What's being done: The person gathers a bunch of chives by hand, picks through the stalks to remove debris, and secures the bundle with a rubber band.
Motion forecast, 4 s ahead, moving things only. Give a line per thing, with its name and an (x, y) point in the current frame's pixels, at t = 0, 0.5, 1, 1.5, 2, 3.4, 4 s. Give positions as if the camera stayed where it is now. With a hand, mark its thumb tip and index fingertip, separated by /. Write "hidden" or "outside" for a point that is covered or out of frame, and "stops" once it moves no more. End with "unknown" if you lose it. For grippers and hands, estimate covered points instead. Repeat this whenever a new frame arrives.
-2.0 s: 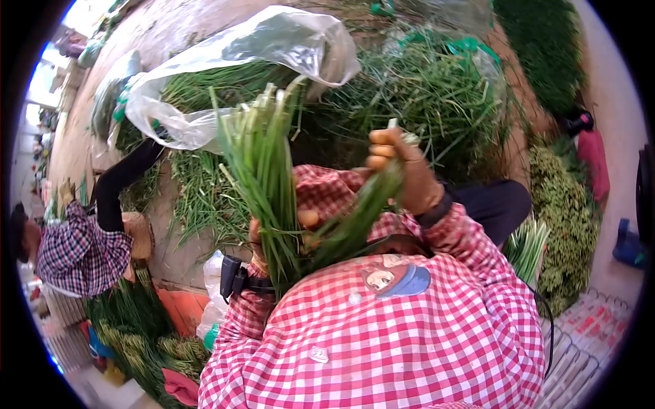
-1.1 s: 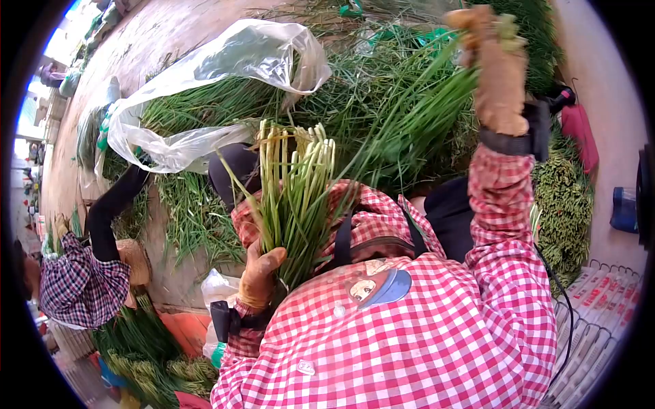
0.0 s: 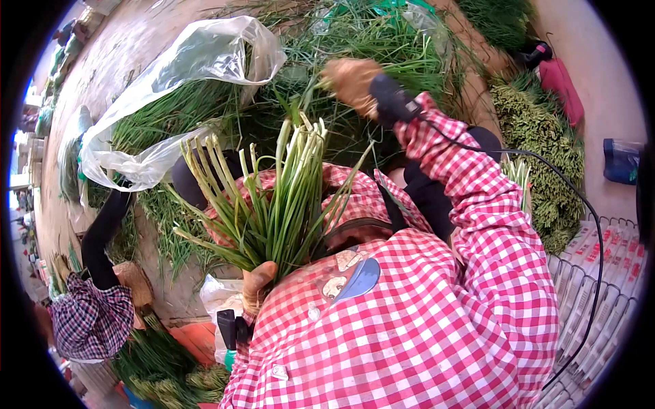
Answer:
large bunch of chives: (283, 210) (269, 208) (266, 206) (249, 206) (256, 206) (256, 219) (259, 210)
small bunch of chives: (394, 82) (353, 115) (379, 78) (291, 171) (345, 87) (292, 174) (345, 133)
left hand: (271, 258)/(261, 232) (290, 261)/(270, 224) (262, 251)/(268, 225) (261, 253)/(267, 225) (265, 249)/(273, 222) (260, 260)/(271, 235) (260, 252)/(273, 228)
right hand: (335, 80)/(334, 74) (289, 158)/(284, 156) (345, 51)/(351, 45) (273, 184)/(262, 150) (311, 93)/(317, 70) (305, 186)/(312, 174) (325, 157)/(327, 140)

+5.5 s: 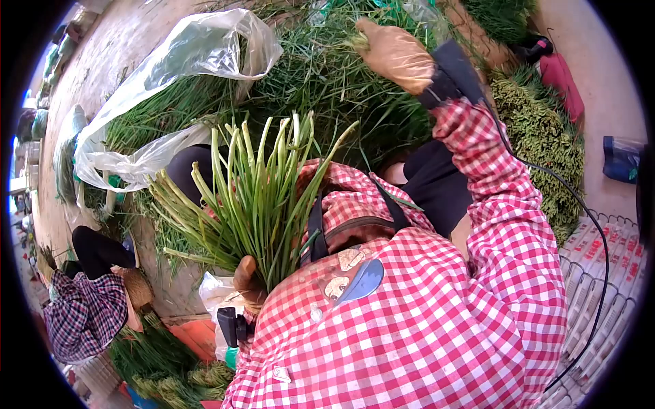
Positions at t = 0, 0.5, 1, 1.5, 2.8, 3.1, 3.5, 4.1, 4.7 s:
small bunch of chives: (363, 46) (325, 127) (350, 76) (439, 50) (350, 135) (327, 199) (446, 132) (405, 114) (426, 63)
left hand: (253, 247)/(272, 223) (250, 248)/(269, 224) (245, 248)/(266, 225) (249, 244)/(272, 221) (239, 235)/(275, 209) (232, 226)/(266, 191) (223, 232)/(250, 195) (230, 238)/(253, 205) (238, 244)/(258, 219)
right hand: (347, 48)/(347, 43) (303, 149)/(295, 147) (321, 88)/(332, 92) (365, 58)/(356, 38) (285, 201)/(275, 185) (314, 223)/(307, 216) (482, 138)/(463, 137) (321, 149)/(317, 130) (320, 82)/(345, 76)

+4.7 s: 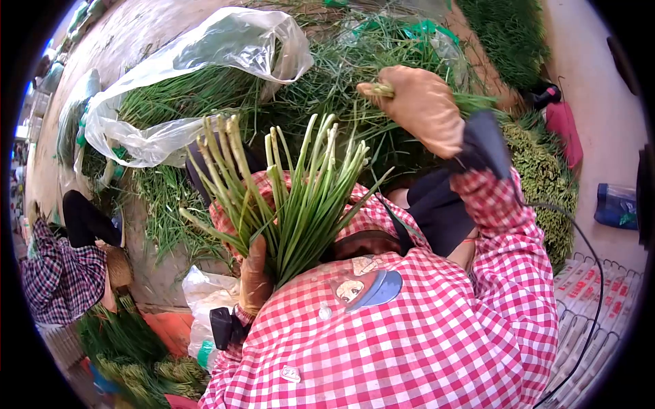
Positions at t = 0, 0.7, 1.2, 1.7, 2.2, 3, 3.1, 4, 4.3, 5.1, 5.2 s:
large bunch of chives: (289, 204) (306, 203) (317, 197) (317, 197) (315, 193) (311, 205) (308, 207) (321, 211) (325, 201) (321, 167) (304, 193)
small bunch of chives: (455, 100) (455, 81) (419, 92) (475, 96) (500, 96) (420, 127) (409, 141) (409, 126) (430, 81) (379, 159) (366, 162)
left hand: (256, 236)/(274, 217) (279, 224)/(299, 211) (291, 231)/(299, 221) (282, 234)/(293, 218) (292, 225)/(296, 220) (307, 231)/(299, 216) (309, 233)/(300, 217) (308, 227)/(308, 218) (296, 227)/(301, 218) (263, 216)/(291, 215) (258, 215)/(292, 212)
right hand: (361, 98)/(382, 98) (367, 68)/(365, 56) (341, 100)/(337, 96) (392, 95)/(379, 73) (416, 53)/(423, 61) (324, 180)/(323, 160) (324, 194)/(329, 177) (308, 159)/(301, 135) (341, 74)/(340, 74) (305, 219)/(301, 214) (319, 230)/(324, 221)

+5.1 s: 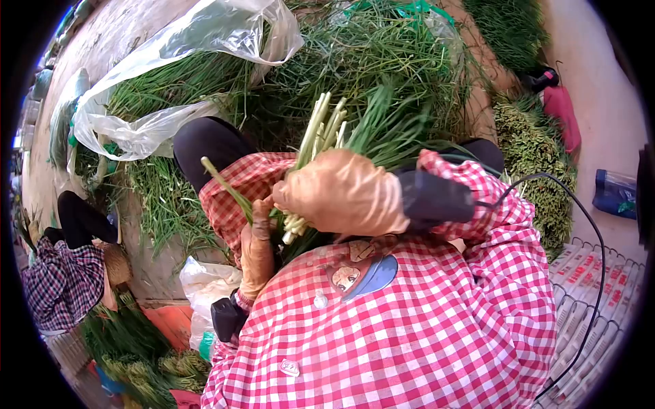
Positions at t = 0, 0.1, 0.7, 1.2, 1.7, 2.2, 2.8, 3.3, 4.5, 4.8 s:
large bunch of chives: (312, 148) (295, 176) (305, 190) (298, 194) (303, 188) (298, 191) (306, 180) (306, 179) (303, 135) (316, 165)
small bunch of chives: (374, 138) (359, 141) (421, 146) (413, 137) (397, 145) (428, 154) (354, 142) (338, 178) (378, 163) (396, 149)
left hand: (253, 202)/(282, 199) (248, 201)/(284, 197) (252, 206)/(282, 201) (275, 208)/(284, 211) (266, 205)/(279, 210) (253, 206)/(274, 202) (280, 198)/(288, 197) (294, 204)/(306, 199) (313, 206)/(282, 155) (293, 211)/(275, 158)
right hand: (296, 204)/(292, 199) (310, 215)/(315, 205) (317, 156)/(316, 151) (318, 177)/(317, 171) (350, 164)/(345, 169) (403, 135)/(385, 135) (322, 143)/(309, 117) (325, 202)/(327, 184) (323, 167)/(322, 172) (325, 160)/(303, 157)

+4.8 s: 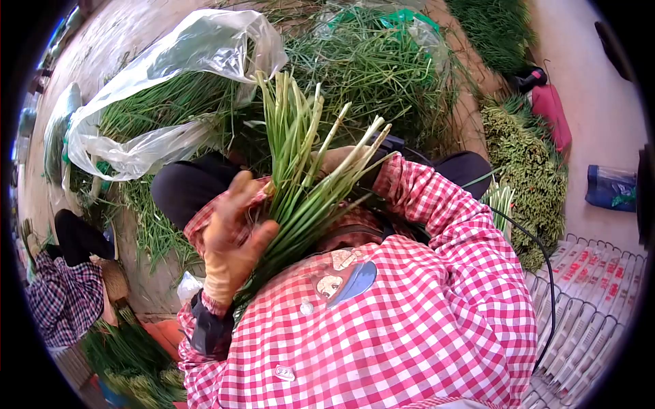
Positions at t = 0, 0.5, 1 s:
large bunch of chives: (302, 184) (283, 186) (267, 188)
small bunch of chives: (377, 166) (408, 141) (368, 170)
left hand: (279, 233)/(260, 185) (275, 231)/(285, 211) (270, 237)/(271, 219)
right hand: (310, 180)/(289, 177) (358, 93)/(359, 103) (306, 198)/(310, 193)

